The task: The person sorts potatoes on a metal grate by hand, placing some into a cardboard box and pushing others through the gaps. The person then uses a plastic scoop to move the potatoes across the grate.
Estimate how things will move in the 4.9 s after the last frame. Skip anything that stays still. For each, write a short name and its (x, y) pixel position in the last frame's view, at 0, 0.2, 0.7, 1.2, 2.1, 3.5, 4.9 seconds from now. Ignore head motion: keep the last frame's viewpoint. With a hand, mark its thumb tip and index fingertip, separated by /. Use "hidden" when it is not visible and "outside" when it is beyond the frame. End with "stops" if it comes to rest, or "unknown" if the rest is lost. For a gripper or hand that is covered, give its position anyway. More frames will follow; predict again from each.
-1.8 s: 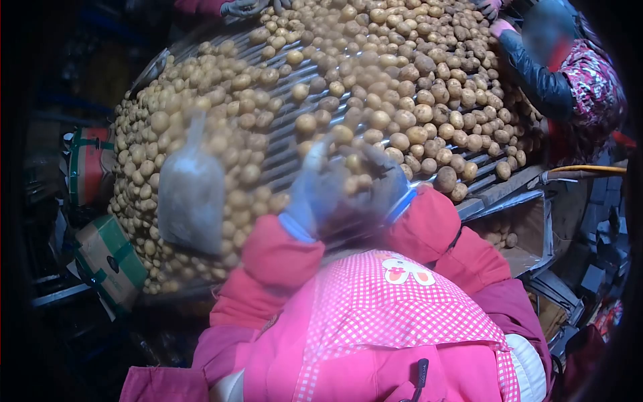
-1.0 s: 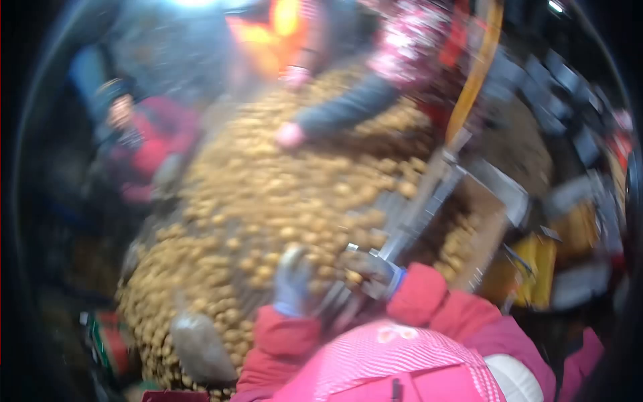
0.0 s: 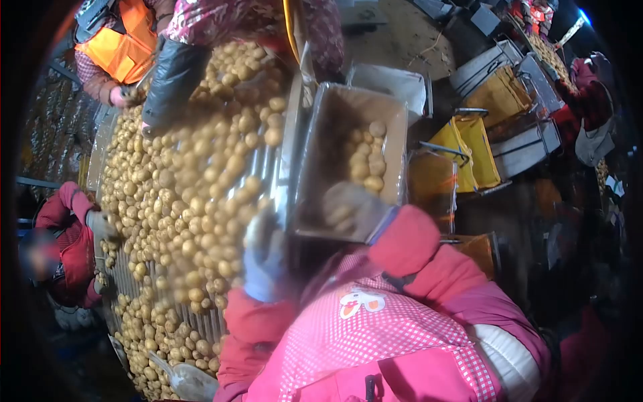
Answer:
handful of small potatoes: (342, 216) (455, 215) hidden hidden hidden hidden hidden
left hand: (277, 234)/(267, 210) (263, 250)/(257, 233) (235, 273)/(224, 259) (264, 327)/(234, 312) (238, 279)/(220, 266) (210, 243)/(204, 237) (206, 308)/(190, 316)
right hand: (339, 204)/(330, 197) (448, 197)/(447, 195) (471, 213)/(467, 216) (244, 260)/(217, 261) (225, 212)/(223, 210) (238, 183)/(231, 186) (164, 223)/(163, 220)

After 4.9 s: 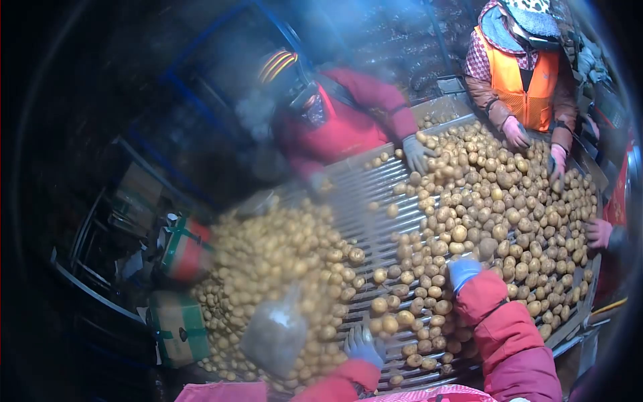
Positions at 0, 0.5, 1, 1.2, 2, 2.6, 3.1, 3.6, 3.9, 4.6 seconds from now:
left hand: (382, 340)/(366, 325) (381, 340)/(368, 326) (380, 338)/(365, 325) (263, 295)/(271, 273) (162, 349)/(158, 334) (209, 365)/(211, 355) (251, 377)/(256, 368) outside/(277, 392) outside outside/(286, 368)
right hand: (454, 275)/(454, 269) (452, 280)/(453, 271) (517, 221)/(518, 190) (543, 223)/(536, 184) (584, 305)/(579, 272) (533, 328)/(534, 318) (494, 346)/(503, 337) stops

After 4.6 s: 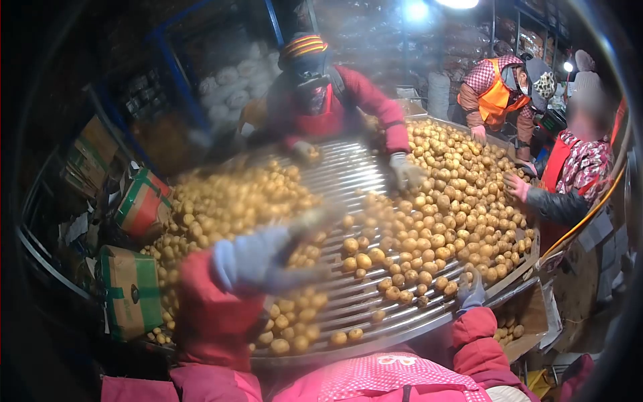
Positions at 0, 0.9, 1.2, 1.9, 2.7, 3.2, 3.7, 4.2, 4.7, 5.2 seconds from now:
few small potatoes: hidden hidden hidden hidden hidden hidden (483, 280) (506, 306) (544, 331) (528, 328)
left hand: (322, 274)/(337, 212) (243, 205)/(239, 180) (290, 213)/(277, 183) (371, 335)/(378, 307) (422, 224)/(422, 205) (435, 250)/(438, 233) (438, 291)/(443, 280) (441, 332)/(456, 314) (448, 332)/(467, 318) (444, 332)/(457, 318)
right hand: (463, 273)/(466, 267) (463, 277)/(469, 267) (464, 280)/(469, 268) (461, 278)/(469, 267) (463, 277)/(469, 268) (462, 278)/(468, 269) (492, 270)/(485, 266) (511, 302)/(514, 290) (552, 323)/(552, 316) (525, 330)/(534, 318)

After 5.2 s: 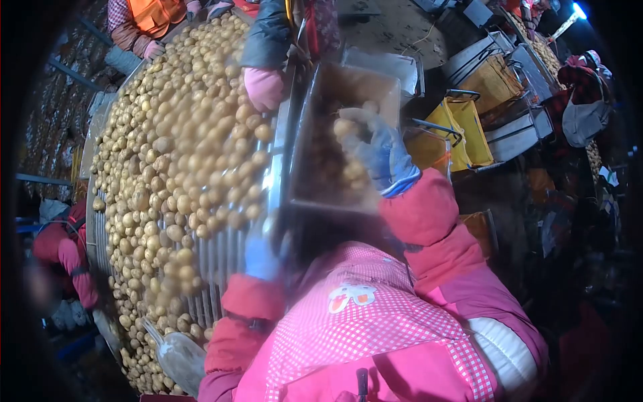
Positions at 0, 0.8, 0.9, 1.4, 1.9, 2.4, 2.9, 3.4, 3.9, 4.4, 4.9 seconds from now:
pair of large potatoes: hidden hidden hidden hidden hidden hidden (160, 229) (223, 187) (212, 189) (231, 179) (219, 180)
round yellow potato: hidden hidden hidden hidden hidden (145, 214) (145, 214) (145, 214) (145, 214) (151, 207) (188, 198)
left hand: (284, 235)/(274, 211) (283, 245)/(268, 222) (281, 256)/(265, 232) (219, 306)/(194, 308) (198, 310)/(175, 314) (219, 273)/(200, 261) (160, 288)/(148, 286) (153, 258)/(133, 264) (139, 228)/(132, 230) (154, 197)/(144, 194) (203, 194)/(182, 182)
right hand: (345, 136)/(340, 113) (456, 219)/(463, 215) (432, 191)/(441, 180) (172, 219)/(158, 213) (132, 218)/(129, 210) (159, 245)/(151, 243) (145, 225)/(154, 223) (209, 172)/(211, 186) (200, 177)/(203, 193) (223, 161)/(221, 182) (203, 166)/(205, 173)

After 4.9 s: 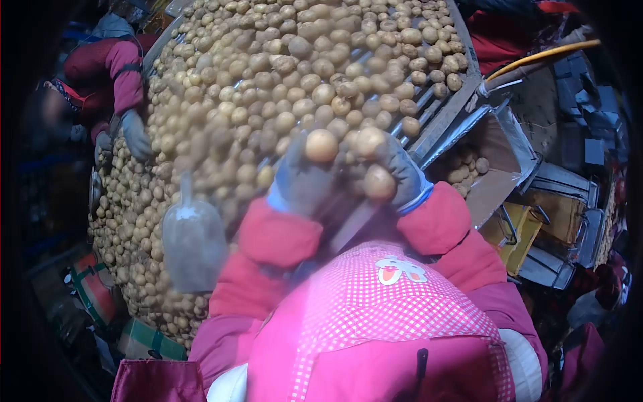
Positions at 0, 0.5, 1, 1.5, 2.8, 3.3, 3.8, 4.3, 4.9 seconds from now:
translucent plastic scoop: (193, 244) (193, 244) (193, 244) (193, 244) (193, 244) (193, 244) (202, 237) (199, 224) (191, 306)
pair of large potatoes: (375, 163) (373, 188) (441, 164) (506, 221) (540, 244) hidden hidden hidden hidden
round yellow potato: (321, 146) (371, 154) (389, 162) (411, 178) hidden hidden hidden hidden hidden
left hand: (346, 160)/(330, 127) (365, 182)/(370, 147) (400, 189)/(393, 146) (420, 199)/(411, 146) (397, 178)/(399, 169) (287, 214)/(285, 197) (260, 325)/(252, 317) (217, 338)/(212, 342) (212, 332)/(202, 333)
right hand: (376, 141)/(357, 136) (371, 175)/(378, 128) (465, 152)/(441, 138) (517, 212)/(522, 202) (548, 257)/(543, 244) (408, 124)/(399, 124) (192, 179)/(174, 180) (241, 188)/(224, 184) (235, 334)/(233, 332)

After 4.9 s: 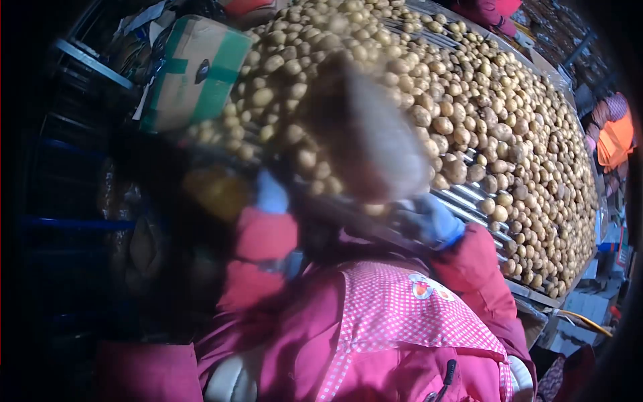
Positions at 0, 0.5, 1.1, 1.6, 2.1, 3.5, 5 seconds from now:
translucent plastic scoop: (370, 136) (290, 147) (438, 141) (536, 157) (548, 171) (458, 148) (503, 184)
left hand: (286, 160)/(272, 144) (275, 144)/(263, 126) (439, 148)/(421, 117) (528, 152)/(520, 127) (432, 136)/(428, 117) (251, 106)/(235, 107) (426, 160)/(434, 146)
right hand: (396, 217)/(387, 211) (311, 187)/(321, 171) (443, 201)/(449, 186) (524, 193)/(528, 186) (514, 220)/(514, 219) (465, 215)/(471, 203) (503, 235)/(510, 241)

